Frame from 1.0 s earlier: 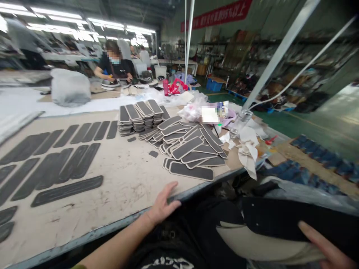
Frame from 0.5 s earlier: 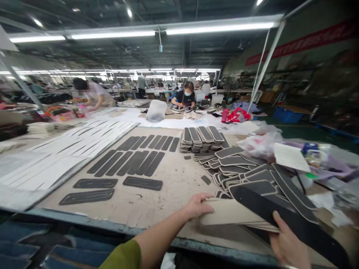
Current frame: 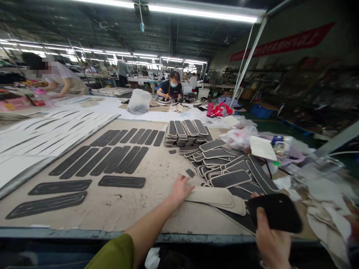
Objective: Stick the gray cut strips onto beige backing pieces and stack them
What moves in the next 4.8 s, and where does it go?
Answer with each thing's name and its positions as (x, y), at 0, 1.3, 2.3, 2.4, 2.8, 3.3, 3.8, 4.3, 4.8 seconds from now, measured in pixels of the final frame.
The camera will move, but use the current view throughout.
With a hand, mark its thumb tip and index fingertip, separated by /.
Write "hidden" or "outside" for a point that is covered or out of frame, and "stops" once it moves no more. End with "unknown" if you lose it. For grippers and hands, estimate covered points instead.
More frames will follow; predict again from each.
beige backing piece: (273, 211) (188, 223) (166, 217) stops
gray cut strip: (122, 182) (122, 182) (127, 175) (128, 175) (148, 189) (160, 219) (166, 217) stops
left hand: (192, 186)/(190, 179) (156, 229)/(156, 229) (142, 185)/(141, 187) (139, 183)/(140, 186) (129, 197)/(130, 196) (131, 218)/(132, 217) (139, 214)/(135, 221) stops
right hand: (255, 211)/(257, 196) (215, 209)/(211, 200) (199, 228)/(197, 222) (196, 228)/(194, 220) (196, 210)/(190, 205) (191, 218)/(188, 221) (195, 216)/(197, 217) stops

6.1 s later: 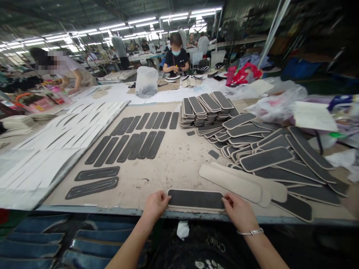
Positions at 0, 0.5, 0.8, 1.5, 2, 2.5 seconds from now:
left hand: (168, 196)/(164, 203) (169, 196)/(164, 203) (167, 196)/(165, 198) (184, 214)/(184, 190) (178, 208)/(179, 189) (196, 211)/(199, 194)
right hand: (224, 199)/(224, 200) (189, 224)/(188, 198) (211, 215)/(211, 195) (210, 215)/(210, 195) (216, 203)/(212, 184) (203, 215)/(201, 195)

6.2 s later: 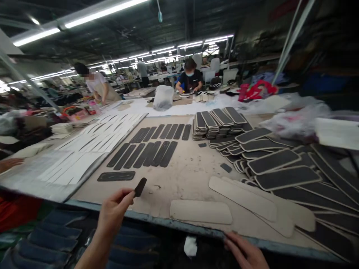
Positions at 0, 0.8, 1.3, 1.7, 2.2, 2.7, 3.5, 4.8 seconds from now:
gray cut strip: (140, 187) (196, 219) (201, 211) (201, 211) (201, 210) (200, 211) (202, 211) (205, 206)
left hand: (135, 192)/(135, 193) (168, 216)/(167, 217) (175, 208)/(171, 216) (173, 209)/(171, 217) (173, 210)/(170, 217) (174, 210)/(170, 217) (174, 211)/(169, 217) (177, 204)/(181, 204)
right hand: (228, 246)/(223, 234) (234, 226)/(230, 231) (231, 210)/(234, 212) (228, 212)/(233, 213) (228, 211)/(233, 213) (228, 211)/(233, 213) (227, 211)/(231, 213) (232, 210)/(234, 212)

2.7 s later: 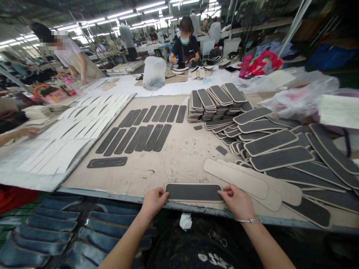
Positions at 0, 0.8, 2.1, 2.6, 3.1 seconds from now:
gray cut strip: (194, 192) (196, 192) (199, 188) (197, 188) (278, 132)
left hand: (167, 193)/(164, 199) (167, 194)/(163, 199) (170, 188)/(174, 187) stops
right hand: (221, 191)/(225, 193) (220, 191)/(223, 192) (224, 190)/(226, 191) (227, 189)/(227, 190) (193, 207)/(196, 184)

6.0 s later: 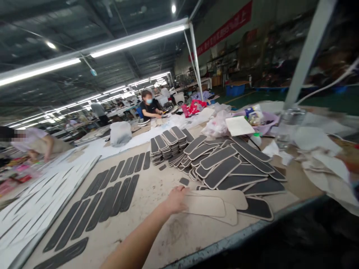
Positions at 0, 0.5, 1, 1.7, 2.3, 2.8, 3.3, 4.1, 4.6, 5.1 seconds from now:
beige backing piece: (201, 205) (192, 213) (163, 236) stops
gray cut strip: (130, 193) (130, 193) (130, 193) (128, 192) (149, 261) (166, 238) (170, 234) (173, 233) stops
left hand: (191, 211)/(191, 189) (176, 210)/(179, 205) (136, 224)/(139, 220) (124, 211)/(125, 213) (115, 256)/(109, 268) (136, 239)/(134, 247) (143, 234)/(141, 241) (144, 236)/(145, 239) (144, 235)/(145, 238) (145, 239)/(145, 235)

